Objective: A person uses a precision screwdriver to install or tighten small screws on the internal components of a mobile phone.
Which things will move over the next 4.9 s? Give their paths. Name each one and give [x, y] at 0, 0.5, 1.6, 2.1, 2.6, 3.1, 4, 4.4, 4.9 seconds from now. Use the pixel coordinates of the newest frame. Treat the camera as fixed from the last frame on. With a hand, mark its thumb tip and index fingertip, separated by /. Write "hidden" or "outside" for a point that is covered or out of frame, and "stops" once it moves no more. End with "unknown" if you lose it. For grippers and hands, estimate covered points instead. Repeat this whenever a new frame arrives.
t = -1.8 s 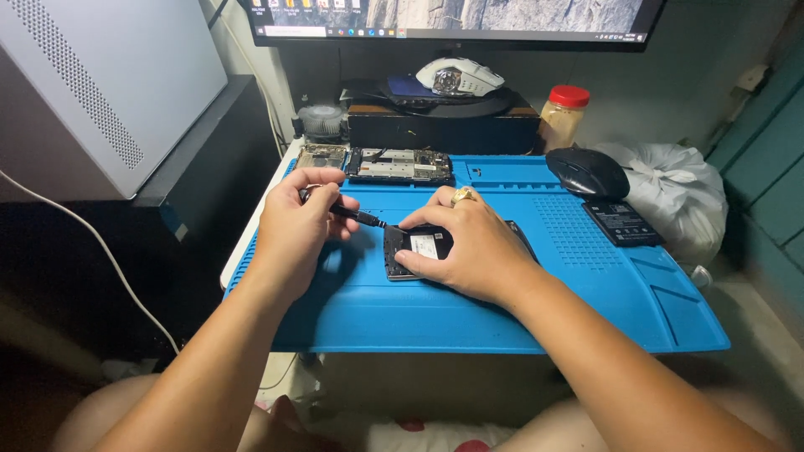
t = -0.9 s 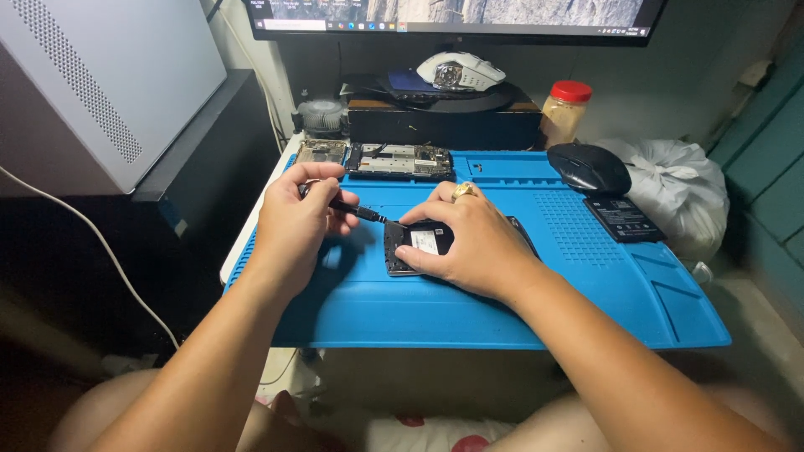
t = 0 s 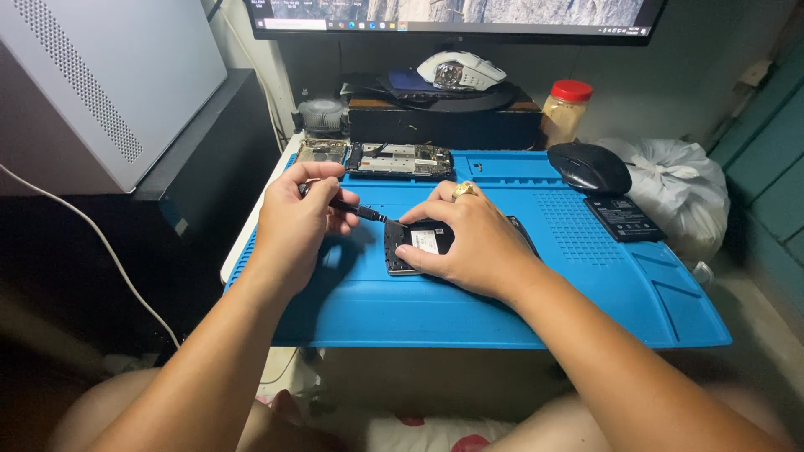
black precision screwdriver: [348, 206] [348, 206] [348, 207] [348, 207] [348, 207] [329, 189] [341, 196] [356, 203] [356, 203]
left hand: [334, 183]/[343, 169] [334, 184]/[343, 170] [333, 182]/[342, 169] [334, 181]/[342, 169] [333, 183]/[342, 170] [314, 179]/[304, 159] [327, 184]/[318, 161] [347, 192]/[344, 165] [349, 192]/[347, 166]
right hand: [401, 255]/[404, 226] [401, 253]/[404, 225] [402, 252]/[403, 226] [401, 252]/[404, 226] [401, 252]/[404, 226] [404, 248]/[405, 225] [419, 223]/[419, 211] [414, 229]/[417, 216] [417, 230]/[416, 222]

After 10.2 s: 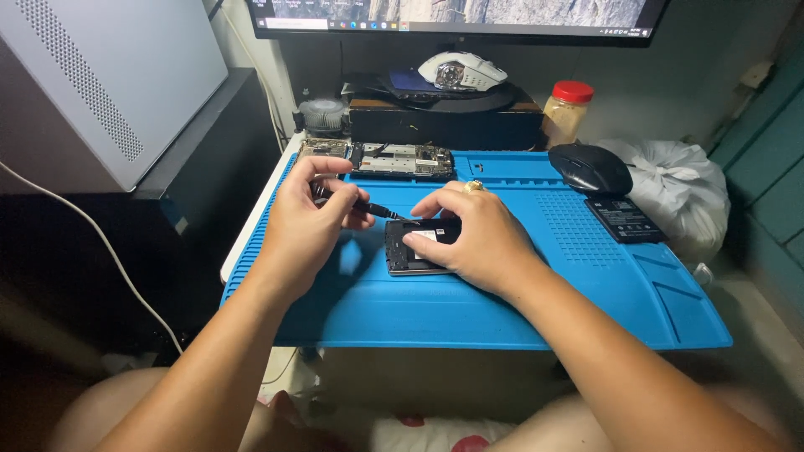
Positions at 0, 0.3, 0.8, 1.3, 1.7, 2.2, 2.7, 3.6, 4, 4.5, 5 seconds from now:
black precision screwdriver: [359, 205] [360, 206] [359, 205] [349, 201] [356, 191] [366, 194] [379, 189] stops
left hand: [353, 190]/[351, 166] [353, 188]/[352, 165] [351, 188]/[350, 165] [330, 171]/[338, 156] [351, 161]/[360, 143] [365, 157]/[379, 139] [383, 167]/[403, 152] [388, 159]/[405, 156] [381, 163]/[403, 157] stops

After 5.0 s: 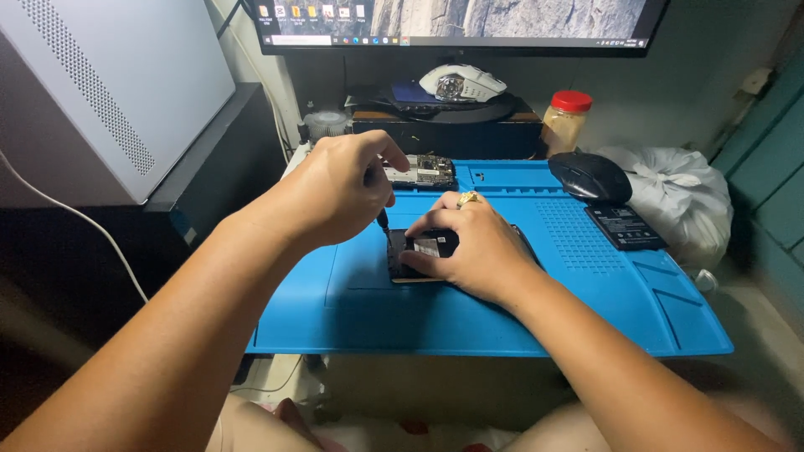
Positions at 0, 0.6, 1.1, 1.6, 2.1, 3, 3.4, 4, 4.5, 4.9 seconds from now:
black precision screwdriver: [376, 201] [379, 203] [375, 204] [347, 198] [342, 199] [362, 211] [362, 221] stops
left hand: [377, 177]/[399, 167] [387, 178]/[407, 170] [372, 182]/[398, 171] [335, 181]/[357, 163] [331, 184]/[338, 164] [347, 198]/[354, 174] [349, 207]/[358, 182] stops
right hand: [398, 258]/[411, 236] [401, 258]/[412, 238] [400, 260]/[410, 239] [402, 255]/[410, 239] [411, 243]/[413, 236] [417, 237]/[417, 223] [421, 239]/[421, 234] [420, 245]/[425, 241] stops

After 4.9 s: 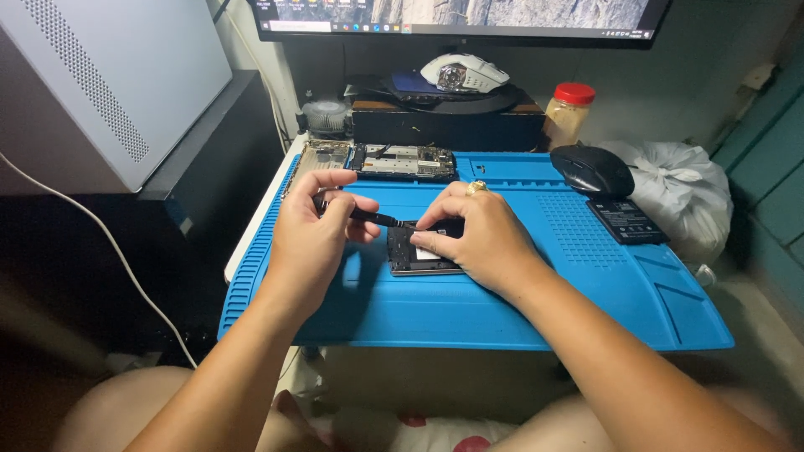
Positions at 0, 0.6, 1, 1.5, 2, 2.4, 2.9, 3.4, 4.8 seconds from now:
black precision screwdriver: [363, 215] [365, 217] [365, 217] [355, 210] [353, 210] [366, 209] [383, 200] [384, 202] [379, 210]
left hand: [347, 201]/[355, 177] [349, 202]/[356, 177] [351, 204]/[358, 178] [340, 192]/[345, 171] [352, 171]/[364, 155] [365, 168]/[379, 150] [390, 162]/[405, 170] [391, 162]/[409, 163] [381, 180]/[403, 164]
right hand: [415, 239]/[422, 230] [419, 239]/[424, 234] [419, 240]/[424, 234] [399, 263]/[412, 221] [393, 283]/[405, 231] [393, 281]/[404, 231] [397, 279]/[408, 231] stops

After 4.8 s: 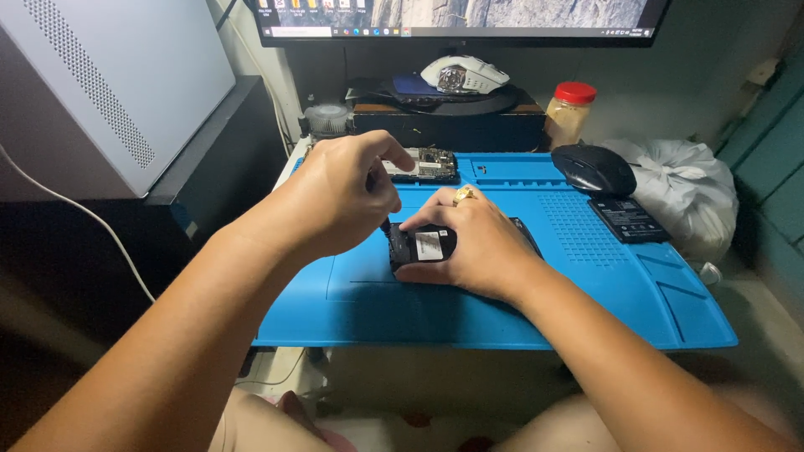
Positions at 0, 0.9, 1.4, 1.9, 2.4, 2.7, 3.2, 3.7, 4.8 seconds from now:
black precision screwdriver: [379, 211] [382, 213] [335, 195] [333, 192] [337, 189] [363, 202] [371, 208] [372, 207] [357, 211]
left hand: [381, 182]/[403, 166] [382, 181]/[414, 171] [314, 171]/[337, 158] [318, 174]/[331, 159] [315, 167]/[327, 151] [339, 182]/[357, 161] [354, 187]/[376, 166] [355, 186]/[378, 163] [342, 176]/[363, 163]
right hand: [401, 275]/[406, 231] [401, 277]/[407, 233] [402, 256]/[405, 232] [414, 243]/[407, 231] [421, 230]/[416, 220] [416, 233]/[416, 219] [421, 230]/[420, 227] [421, 235]/[423, 232] [427, 234]/[411, 239]

